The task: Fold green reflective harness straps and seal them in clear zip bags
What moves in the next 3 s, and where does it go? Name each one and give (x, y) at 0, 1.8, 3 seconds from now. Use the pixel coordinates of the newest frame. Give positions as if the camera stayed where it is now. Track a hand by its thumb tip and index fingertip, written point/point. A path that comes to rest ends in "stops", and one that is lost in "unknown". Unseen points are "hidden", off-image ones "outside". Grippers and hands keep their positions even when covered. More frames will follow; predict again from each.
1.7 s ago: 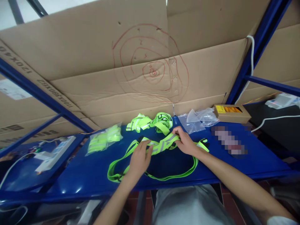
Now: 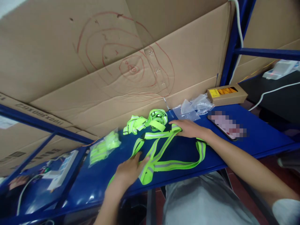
green reflective harness strap: (157, 154) (163, 148) (155, 153)
left hand: (148, 159)/(142, 154) (143, 124)/(143, 120) (161, 134)/(162, 131)
right hand: (176, 134)/(169, 125) (173, 131)/(174, 127) (162, 137)/(163, 131)

